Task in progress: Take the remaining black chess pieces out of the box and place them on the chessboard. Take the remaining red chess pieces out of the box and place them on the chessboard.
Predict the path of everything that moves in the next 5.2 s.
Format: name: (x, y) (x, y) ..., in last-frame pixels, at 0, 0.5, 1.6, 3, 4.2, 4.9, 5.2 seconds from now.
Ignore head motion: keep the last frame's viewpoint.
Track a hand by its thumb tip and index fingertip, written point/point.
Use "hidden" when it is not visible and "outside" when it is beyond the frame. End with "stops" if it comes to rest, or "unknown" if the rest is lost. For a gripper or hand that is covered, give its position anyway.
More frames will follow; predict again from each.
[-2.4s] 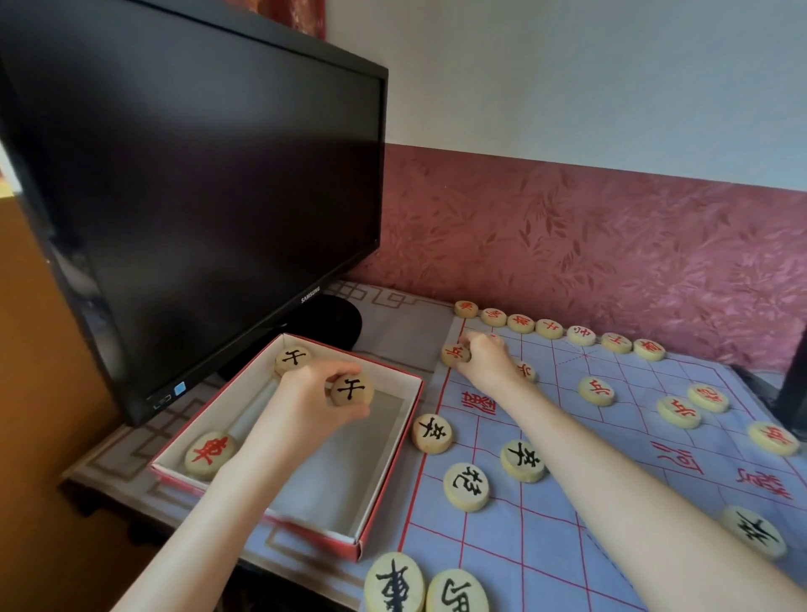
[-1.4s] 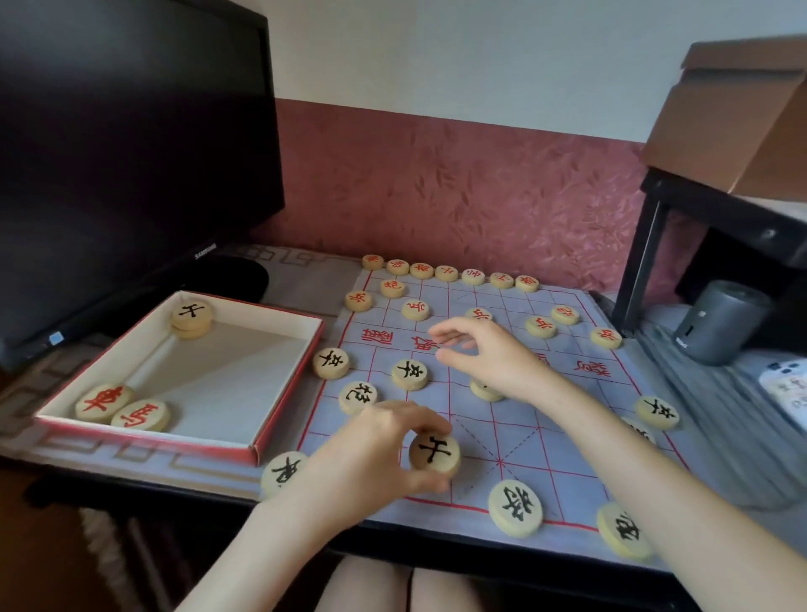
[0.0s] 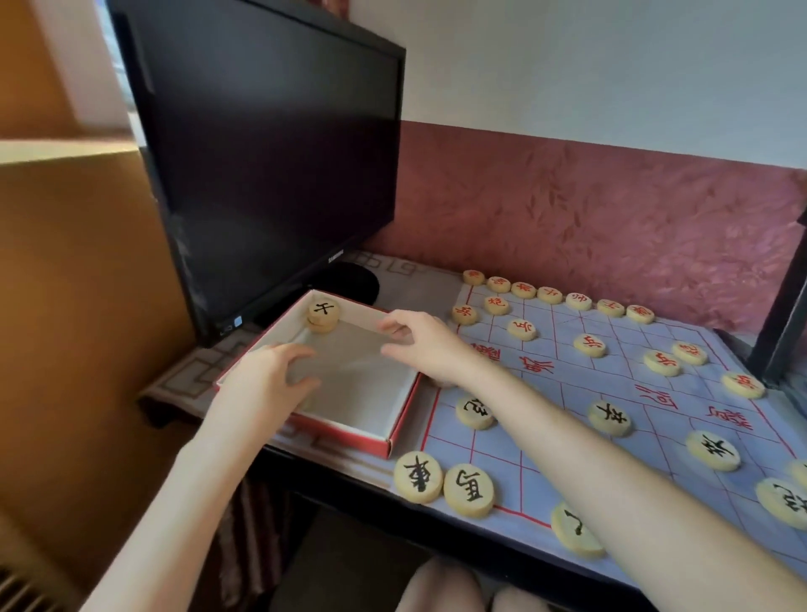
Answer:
black advisor chess piece: (323, 310) (317, 311) (445, 339) (735, 580) (713, 574) stops
black elephant chess piece: (323, 326) hidden (385, 339) (544, 460) (510, 512) stops
left hand: (318, 378)/(313, 344) (302, 364)/(300, 335) (405, 349)/(395, 316) (577, 491)/(577, 430) (454, 453)/(460, 415) (263, 383)/(271, 362) (264, 379)/(268, 356)
right hand: (382, 345)/(374, 319) (309, 322)/(306, 299) (431, 359)/(428, 322) outside/(685, 520) (550, 470)/(533, 426) (298, 407)/(291, 374) (297, 404)/(295, 375)

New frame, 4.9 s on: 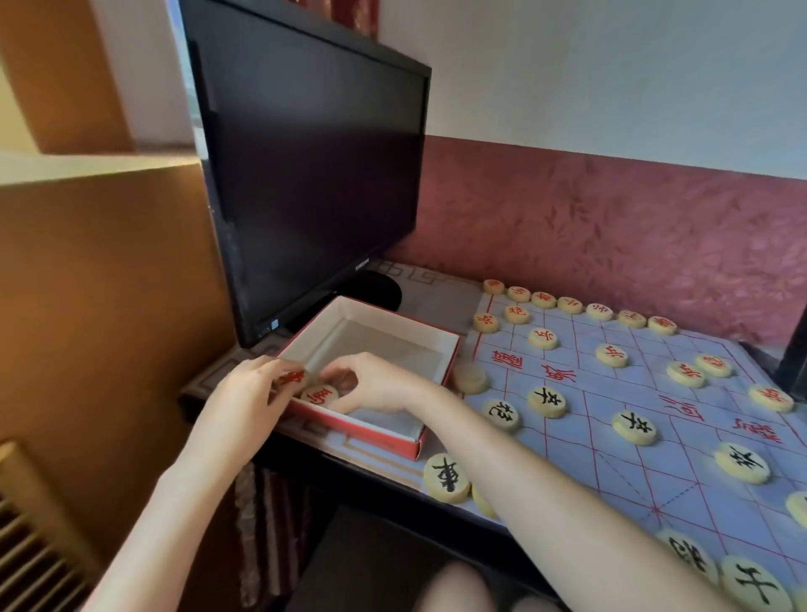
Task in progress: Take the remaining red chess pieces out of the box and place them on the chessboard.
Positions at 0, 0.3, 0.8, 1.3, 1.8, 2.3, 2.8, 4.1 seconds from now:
red chariot chess piece: (290, 379) (292, 380) (318, 379) (333, 378) (451, 353) (592, 338) (630, 331) (726, 327)
red horse chess piece: (319, 396) (331, 395) (370, 387) (378, 375) (502, 354) (671, 349) (702, 335) hidden
left hand: (296, 384)/(304, 364) (297, 381)/(300, 358) (330, 383)/(331, 358) (346, 394)/(342, 354) (466, 368)/(462, 332) (610, 351)/(605, 319) (646, 339)/(642, 316) (733, 336)/(729, 327)
right hand: (329, 408)/(322, 377) (328, 405)/(325, 377) (362, 399)/(361, 366) (370, 388)/(366, 352) (495, 365)/(490, 329) (662, 357)/(662, 331) (692, 339)/(700, 322) (784, 375)/(773, 361)

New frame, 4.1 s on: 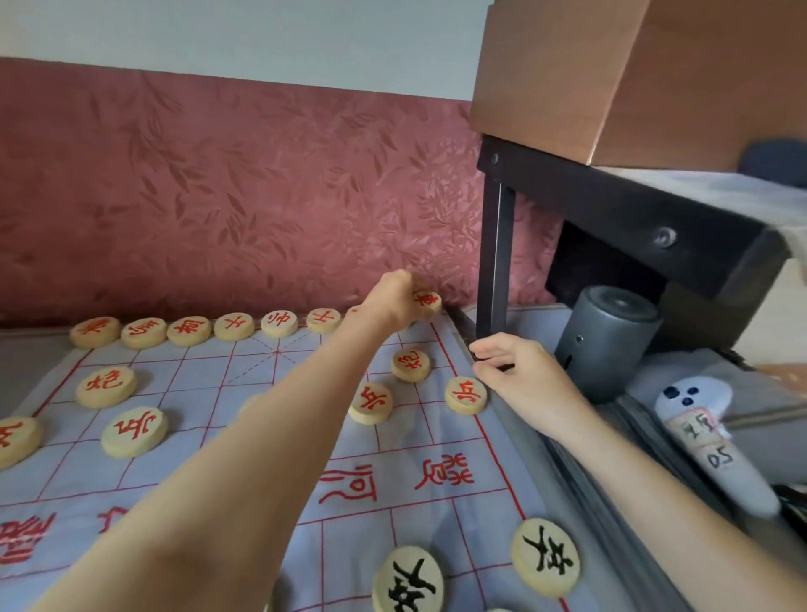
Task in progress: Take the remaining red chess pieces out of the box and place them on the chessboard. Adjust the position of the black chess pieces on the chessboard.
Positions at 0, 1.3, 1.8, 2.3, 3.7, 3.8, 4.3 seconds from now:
left hand: (433, 311)/(431, 299) (383, 320)/(382, 299) outside unknown
right hand: (477, 360)/(466, 341) (450, 359)/(442, 332) outside/(129, 578) unknown

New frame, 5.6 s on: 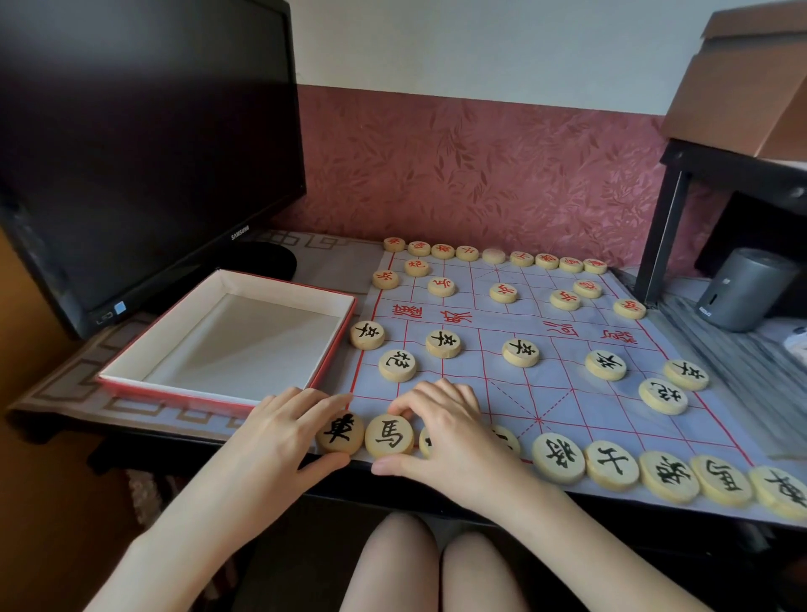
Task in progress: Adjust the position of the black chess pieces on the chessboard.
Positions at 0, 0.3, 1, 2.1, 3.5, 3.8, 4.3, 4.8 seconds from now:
left hand: (351, 455)/(350, 403) (355, 453)/(352, 397) (436, 465)/(442, 422) (478, 469)/(460, 421) (486, 476)/(472, 408) (539, 465)/(533, 415) (567, 470)/(587, 440) (612, 498)/(573, 426)
right hand: (365, 464)/(384, 416) (365, 462)/(384, 413) (493, 468)/(473, 412) (489, 472)/(470, 408) (488, 489)/(481, 406) (582, 464)/(571, 411) (620, 483)/(597, 431) (598, 504)/(586, 421)

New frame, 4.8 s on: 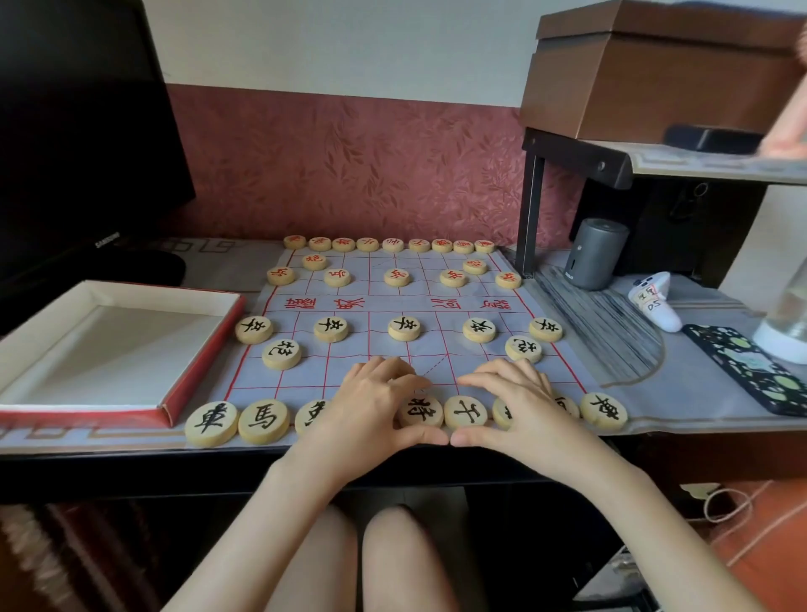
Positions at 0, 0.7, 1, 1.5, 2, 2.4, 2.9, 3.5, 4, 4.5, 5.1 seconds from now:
black elephant chess piece: (503, 413) (503, 413) (503, 413) (503, 413) (503, 413) (503, 413) (518, 412) (522, 416) (520, 409) stops
left hand: (452, 435)/(437, 383) (444, 437)/(441, 377) (436, 430)/(445, 385) (447, 439)/(441, 393) (449, 439)/(437, 395) (471, 418)/(459, 374) (544, 422)/(524, 372) (535, 421)/(551, 372) (545, 420)/(539, 374) (542, 423)/(532, 375) (539, 423)/(531, 375)
right hand: (441, 443)/(445, 377) (443, 441)/(443, 371) (460, 426)/(446, 380) (452, 429)/(446, 386) (454, 428)/(448, 386) (490, 412)/(481, 365) (553, 424)/(545, 384) (556, 425)/(540, 368) (560, 422)/(535, 374) (555, 424)/(538, 379) (549, 428)/(539, 380)

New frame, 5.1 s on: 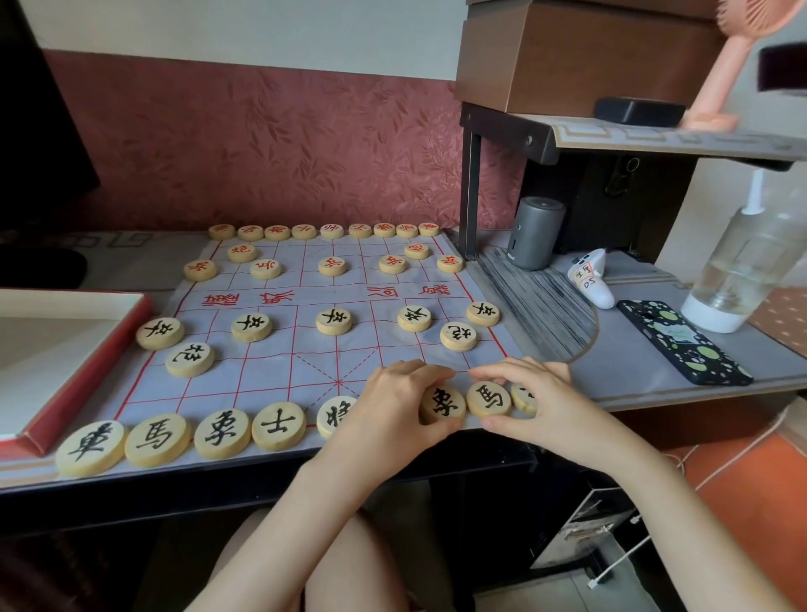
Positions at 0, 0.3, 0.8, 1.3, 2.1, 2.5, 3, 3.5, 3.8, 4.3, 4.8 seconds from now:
left hand: (464, 415)/(458, 364) (473, 419)/(461, 365) (492, 420)/(491, 409) (488, 420)/(493, 404) (485, 420)/(495, 397) (490, 416)/(499, 383) (455, 416)/(455, 369) (460, 392)/(455, 357) (454, 337)/(454, 315) (473, 351)/(461, 315) (471, 338)/(485, 317)
right hand: (477, 419)/(466, 370) (484, 420)/(474, 365) (522, 414)/(524, 380) (518, 415)/(519, 368) (530, 419)/(513, 369) (520, 423)/(510, 353) (482, 424)/(471, 377) (490, 394)/(478, 354) (486, 315)/(486, 297) (461, 312)/(480, 302) (477, 316)/(464, 289)

